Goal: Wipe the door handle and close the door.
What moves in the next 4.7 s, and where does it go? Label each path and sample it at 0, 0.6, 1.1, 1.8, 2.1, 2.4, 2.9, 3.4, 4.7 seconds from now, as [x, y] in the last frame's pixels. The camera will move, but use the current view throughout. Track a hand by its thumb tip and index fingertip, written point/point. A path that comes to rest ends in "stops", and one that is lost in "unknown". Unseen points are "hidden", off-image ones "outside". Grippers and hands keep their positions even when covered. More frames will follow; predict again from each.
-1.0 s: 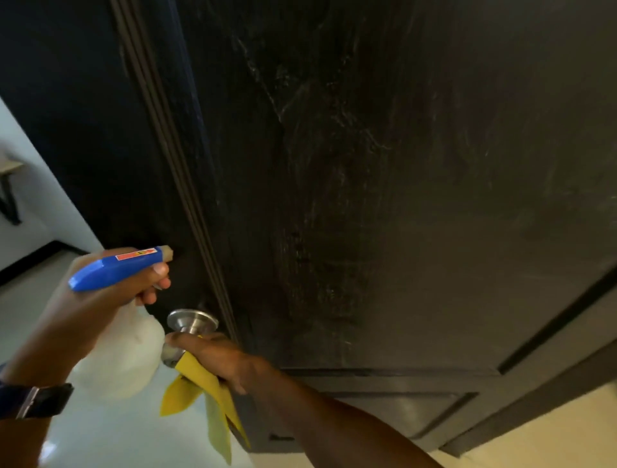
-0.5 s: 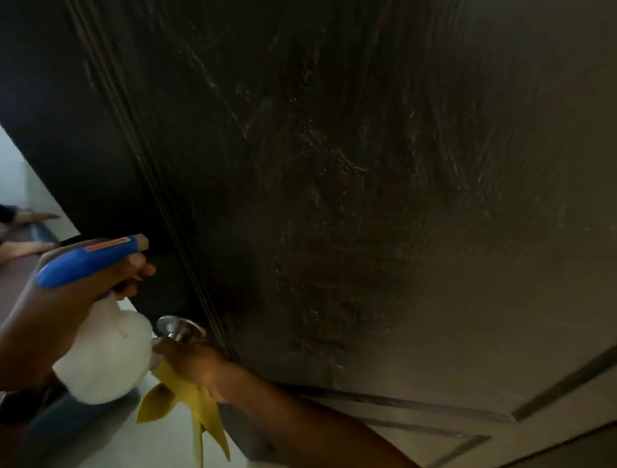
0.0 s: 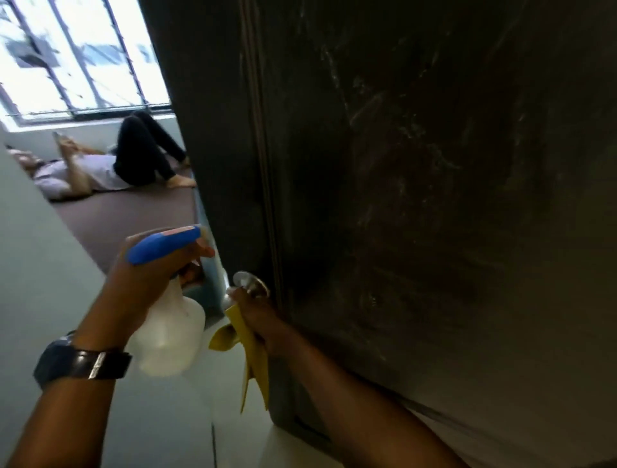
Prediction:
dark wooden door: [405, 232] [290, 254] [261, 340] [257, 403] [310, 397] [381, 370] stops
white spray bottle with blue nozzle: [168, 304] outside hidden hidden hidden hidden hidden hidden hidden
yellow cloth: [246, 349] outside outside hidden hidden hidden hidden hidden hidden
left hand: [198, 249]/[203, 252] outside unknown
right hand: [222, 286]/[230, 296] [129, 464]/[146, 443] outside unknown

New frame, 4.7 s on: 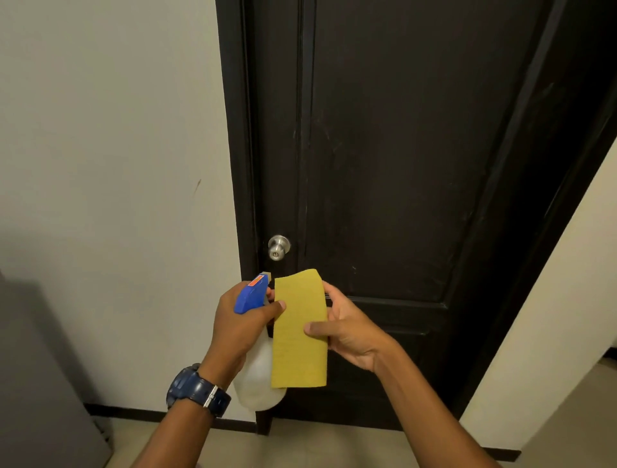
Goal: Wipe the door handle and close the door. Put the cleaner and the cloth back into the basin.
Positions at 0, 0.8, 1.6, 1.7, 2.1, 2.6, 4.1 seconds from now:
white spray bottle with blue nozzle: [258, 347] [254, 335] [145, 376] [115, 382] [41, 381] [88, 395] outside
yellow cloth: [300, 330] [308, 307] [238, 355] [212, 360] [149, 367] [160, 402] outside
left hand: [281, 301]/[272, 295] [280, 297]/[271, 280] [157, 333]/[148, 317] [128, 343]/[116, 327] [54, 363]/[48, 347] [94, 391]/[87, 390] outside
right hand: [303, 330]/[313, 281] [311, 289]/[314, 288] [244, 331]/[242, 326] [218, 338]/[217, 329] [157, 347]/[163, 339] [169, 391]/[171, 384] outside/[183, 467]

